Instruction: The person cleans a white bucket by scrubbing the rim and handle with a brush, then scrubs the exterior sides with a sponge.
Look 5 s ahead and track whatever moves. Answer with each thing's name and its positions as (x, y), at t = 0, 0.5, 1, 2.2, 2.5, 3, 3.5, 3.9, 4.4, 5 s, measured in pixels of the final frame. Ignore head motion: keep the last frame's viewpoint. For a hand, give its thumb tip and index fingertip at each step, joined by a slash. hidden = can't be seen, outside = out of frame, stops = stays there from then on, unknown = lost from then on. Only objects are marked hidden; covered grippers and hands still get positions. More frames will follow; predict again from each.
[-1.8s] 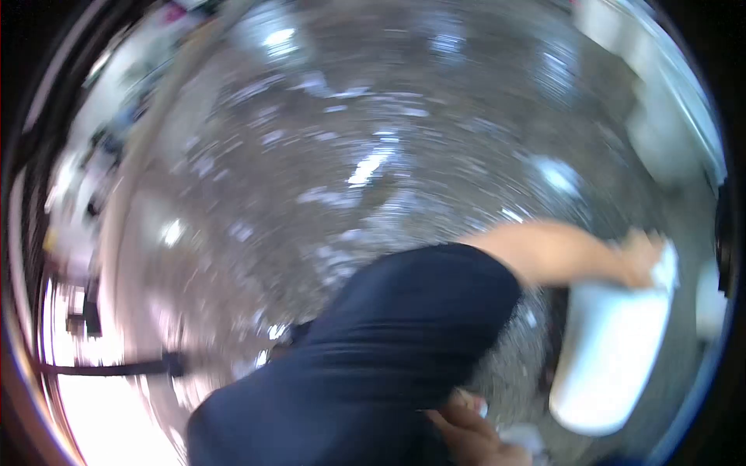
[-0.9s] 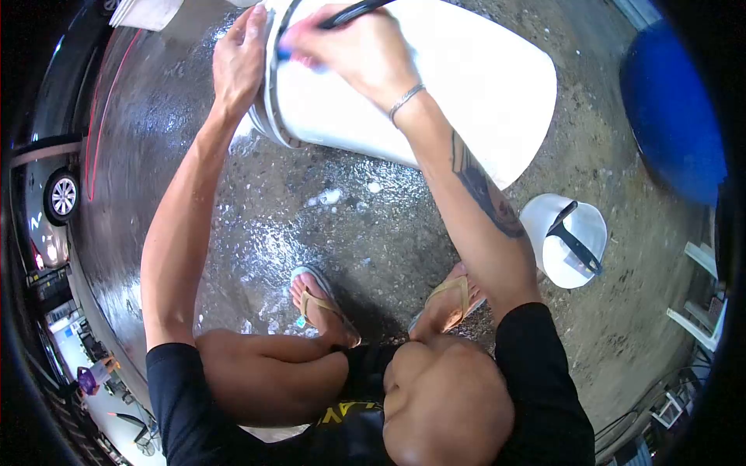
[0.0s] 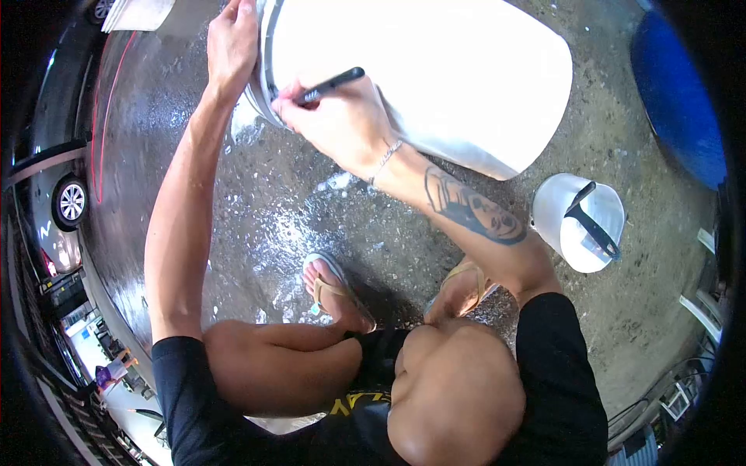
large white bucket with wire handle: (420, 72) (422, 61) (407, 66) (404, 66) (403, 64) (403, 66) (422, 56) (419, 60) (417, 62) (415, 67)
thin black detailing brush with blue collar: (321, 89) (320, 88) outside outside outside outside (368, 42) (356, 96) (358, 130) (360, 143)
left hand: outside outside outside outside outside (243, 6)/(246, 7) (244, 10)/(261, 22) (245, 5)/(262, 25) (244, 8)/(258, 22) (241, 12)/(254, 25)
right hand: (281, 91)/(294, 91) (279, 64)/(284, 68) outside outside outside outside (325, 41)/(321, 55) (323, 79)/(317, 94) (321, 95)/(320, 112) (340, 123)/(335, 132)

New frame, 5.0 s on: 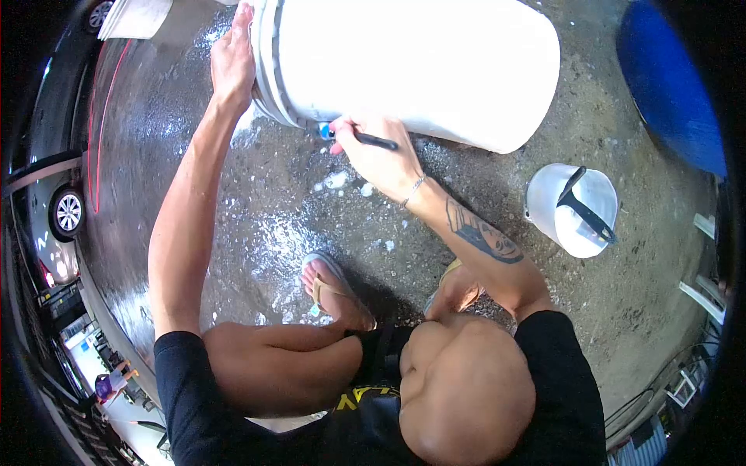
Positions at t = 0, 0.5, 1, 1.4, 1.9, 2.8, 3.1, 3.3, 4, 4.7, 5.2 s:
large white bucket with wire handle: (406, 65) (405, 66) (406, 64) (408, 67) (406, 70) (389, 81) (389, 91) (391, 84) (389, 78) (398, 82) (391, 81)
thin black detailing brush with blue collar: (356, 136) (347, 128) (352, 146) (353, 147) (363, 146) (580, 215) (571, 224) (623, 232) (356, 139) (334, 100) (334, 148)
left hand: (240, 15)/(251, 28) (239, 17)/(251, 32) (241, 9)/(243, 19) (233, 12)/(253, 17) (241, 0)/(254, 5) (269, 25)/(247, 9) (269, 99)/(233, 91) (267, 66)/(241, 67) (262, 37)/(255, 22) (261, 42)/(254, 33) (265, 29)/(260, 23)
right hand: (336, 117)/(331, 126) (321, 113)/(319, 122) (335, 132)/(330, 133) (333, 129)/(322, 132) (345, 132)/(334, 138) (559, 216)/(560, 216) (560, 220)/(558, 218) (600, 210)/(592, 200) (316, 141)/(320, 135) (284, 106)/(289, 97) (301, 144)/(303, 134)

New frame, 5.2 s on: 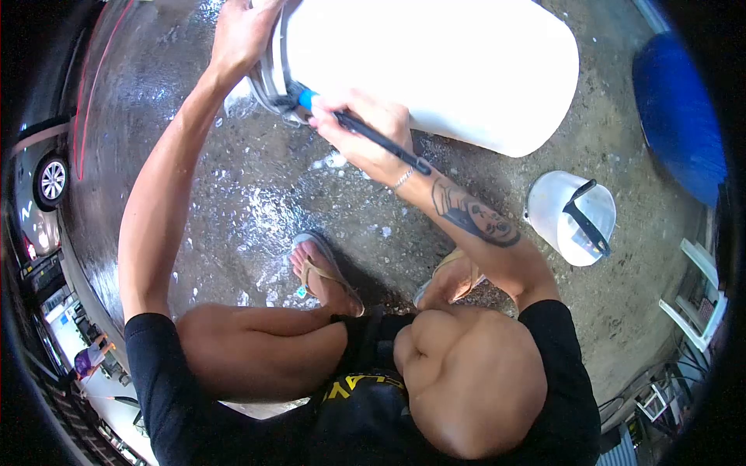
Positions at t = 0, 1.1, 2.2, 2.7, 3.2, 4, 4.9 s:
large white bucket with wire handle: (420, 65) (419, 67) (447, 59) (448, 65) (450, 55) (446, 52) (443, 51)
thin black detailing brush with blue collar: (356, 128) (353, 126) (385, 117) (388, 101) (392, 109) (385, 120) (383, 117)
right hand: (319, 119)/(323, 109) (324, 120)/(314, 115) (374, 87)/(354, 102) (386, 78)/(353, 84) (390, 92)/(361, 96) (383, 102)/(361, 107) (374, 104)/(355, 106)

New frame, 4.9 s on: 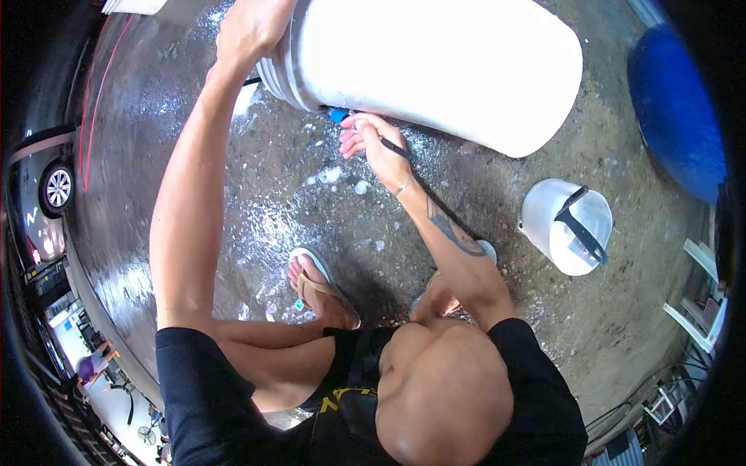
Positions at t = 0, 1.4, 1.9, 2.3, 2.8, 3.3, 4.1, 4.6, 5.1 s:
large white bucket with wire handle: (422, 64) (424, 51) (436, 33) (435, 32) (431, 30) (430, 22) (435, 19) (430, 21) (426, 35)
thin black detailing brush with blue collar: (368, 133) (432, 133) (390, 89) (390, 94) (402, 101) (394, 138) (339, 92) outside outside
left hand: outside outside outside outside outside outside (280, 22)/(311, 41) (288, 40)/(314, 63) (287, 68)/(312, 92)
right hand: (359, 121)/(341, 124) (417, 118)/(401, 112) (373, 72)/(360, 74) (376, 77)/(364, 84) (387, 83)/(375, 88) (372, 117)/(356, 118) (300, 48)/(307, 46) outside outside

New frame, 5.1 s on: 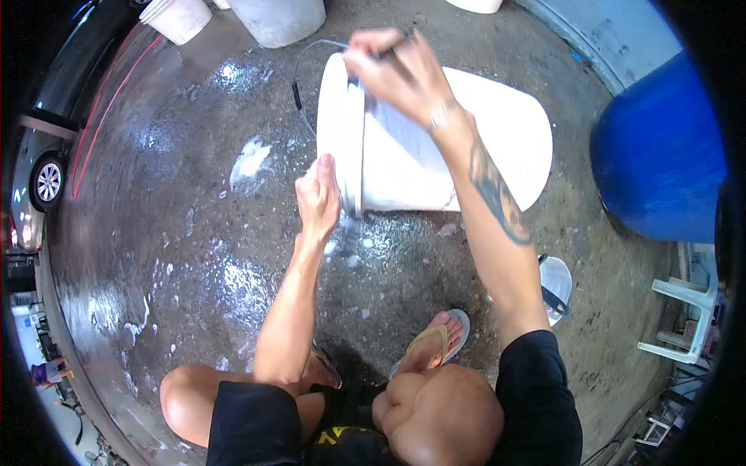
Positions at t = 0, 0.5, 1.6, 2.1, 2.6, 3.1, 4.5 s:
large white bucket with wire handle: (429, 140) (428, 168) (423, 215) (420, 235) (414, 240) (392, 244) (289, 251)
thin black detailing brush with blue collar: (382, 54) (527, 97) (405, 113) (428, 97) (457, 135) (440, 145) (354, 177)
left hand: (322, 152)/(334, 174) (335, 241)/(332, 230) (372, 207)/(311, 187) (369, 203)/(320, 161) (364, 190)/(328, 140) (358, 165)/(339, 108) (306, 172)/(289, 109)
right hand: (354, 55)/(358, 62) (514, 83)/(498, 91) (372, 124)/(359, 118) (399, 100)/(387, 106) (425, 140)/(426, 121) (409, 145)/(410, 131) (325, 174)/(316, 162)

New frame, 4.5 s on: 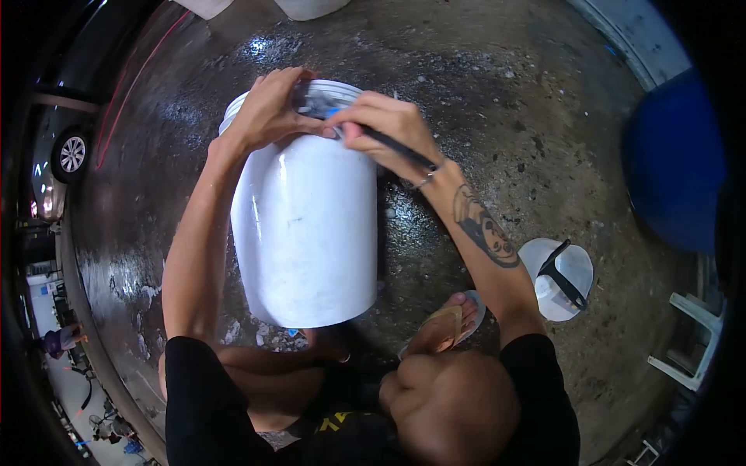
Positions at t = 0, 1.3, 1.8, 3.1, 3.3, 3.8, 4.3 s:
large white bucket with wire handle: (305, 210) (276, 202) (266, 206) (350, 88) (373, 79) (358, 94) (390, 90)
thin black detailing brush with blue collar: (373, 136) (378, 123) (363, 126) (577, 280) (555, 273) (546, 283) (546, 283)
black-handled scrubber with white head: (564, 285) (564, 285) (564, 285) (564, 285) (566, 283) (570, 278) (555, 108)
left hand: (327, 131)/(313, 72) (249, 116)/(234, 95) (227, 121)/(217, 104) (303, 4)/outside (315, 5)/outside (269, 62)/(248, 62) (324, 86)/(306, 80)
right hand: (344, 131)/(335, 119) (353, 116)/(346, 112) (349, 125)/(344, 121) (573, 285)/(576, 273) (556, 280)/(560, 253) (572, 297)/(585, 266) (557, 137)/(574, 121)

